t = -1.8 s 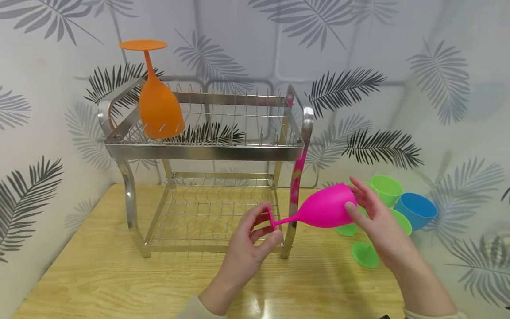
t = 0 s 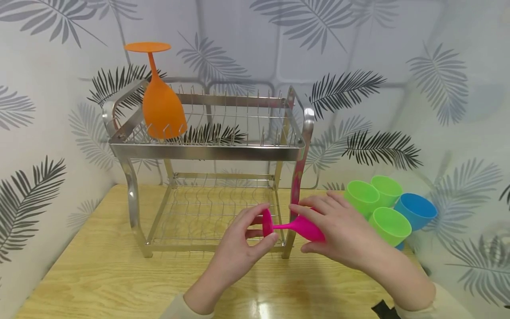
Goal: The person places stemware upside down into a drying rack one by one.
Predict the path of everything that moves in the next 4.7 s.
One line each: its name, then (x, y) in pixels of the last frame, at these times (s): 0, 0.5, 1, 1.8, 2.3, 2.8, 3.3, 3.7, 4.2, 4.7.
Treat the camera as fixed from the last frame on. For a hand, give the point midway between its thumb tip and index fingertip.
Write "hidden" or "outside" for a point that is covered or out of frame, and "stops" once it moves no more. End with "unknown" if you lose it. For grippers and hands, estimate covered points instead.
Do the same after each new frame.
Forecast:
pink plastic wine glass: (306, 228) (305, 229) (306, 225) (309, 204) (306, 194) (295, 185) (291, 174) (290, 165) (277, 142) (261, 109)
left hand: (276, 214) (275, 215) (271, 209) (255, 202) (239, 194) (212, 177) (181, 164) (164, 155) stops
right hand: (293, 224) (295, 225) (297, 221) (298, 198) (297, 185) (290, 175) (288, 165) (286, 156) (274, 132) (257, 101)

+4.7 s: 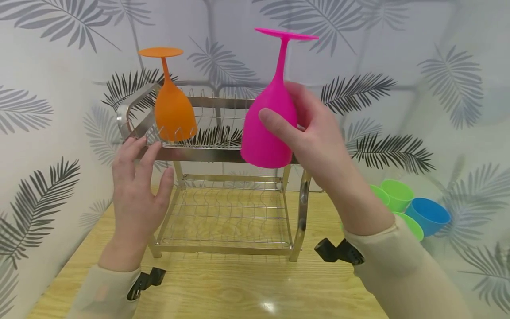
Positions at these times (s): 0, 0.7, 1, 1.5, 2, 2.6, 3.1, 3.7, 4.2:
pink plastic wine glass: (272, 112) (239, 83) (232, 82) (228, 84) (218, 83) (217, 91) (218, 97) stops
right hand: (268, 104) (238, 74) (230, 75) (226, 77) (216, 76) (214, 87) (215, 97) stops

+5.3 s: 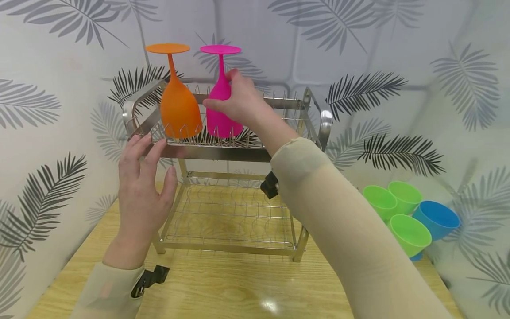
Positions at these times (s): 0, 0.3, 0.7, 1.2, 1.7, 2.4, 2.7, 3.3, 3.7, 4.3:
left hand: (176, 154) (176, 154) (175, 155) (175, 155) (175, 155) (175, 155) (175, 155) (176, 155) (182, 159) (198, 169)
right hand: (220, 98) (220, 97) (219, 96) (219, 93) (220, 89) (225, 97) (225, 98) (224, 94) (226, 93) (237, 104)

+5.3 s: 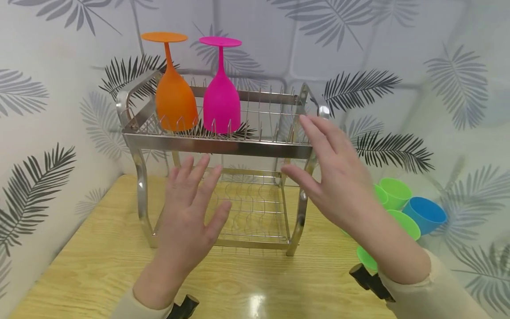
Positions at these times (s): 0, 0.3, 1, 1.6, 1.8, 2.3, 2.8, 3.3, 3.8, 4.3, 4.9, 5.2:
left hand: (228, 181) (239, 188) (259, 199) (270, 204) (276, 207) (288, 213) (299, 220) (313, 229) (325, 234) (327, 236) (328, 240) (322, 234)
right hand: (289, 144) (306, 158) (332, 176) (347, 189) (352, 193) (363, 199) (369, 203) (380, 208) (392, 215) (394, 219) stops

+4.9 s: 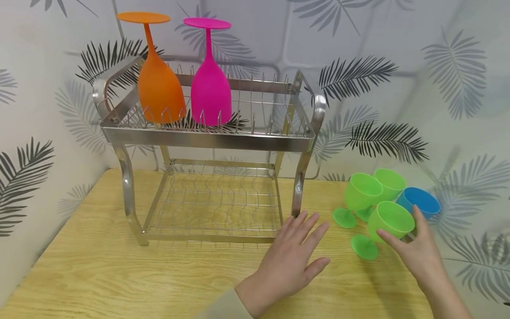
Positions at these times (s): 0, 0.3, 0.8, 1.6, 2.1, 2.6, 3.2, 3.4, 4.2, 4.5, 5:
green plastic wine glass: (386, 225) (386, 225) (386, 225) (387, 225) (382, 224) (372, 223) (367, 225) (366, 225) (358, 220) (357, 217) (349, 212)
left hand: (323, 234) (318, 228) (316, 227) (316, 227) (314, 225) (310, 224) (302, 221) (300, 219) (294, 217) (290, 215) (285, 214)
right hand: (389, 211) (388, 211) (386, 211) (385, 211) (380, 205) (372, 201) (363, 198) (360, 197) (353, 195) (351, 193) (345, 187)

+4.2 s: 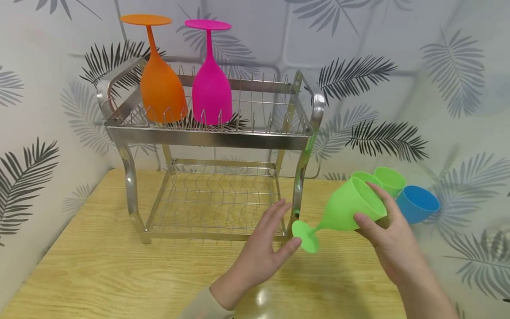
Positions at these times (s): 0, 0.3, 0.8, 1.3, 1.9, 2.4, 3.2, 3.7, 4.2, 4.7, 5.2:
green plastic wine glass: (347, 208) (343, 206) (333, 202) (326, 198) (320, 197) (316, 198) (306, 200) (298, 207) (295, 211) (289, 215) (286, 219)
left hand: (294, 215) (290, 213) (285, 212) (279, 210) (274, 209) (270, 208) (259, 203) stops
right hand: (352, 193) (350, 191) (344, 185) (340, 182) (331, 183) (327, 184) (333, 186) (320, 191) (299, 201) (284, 210) (277, 214)

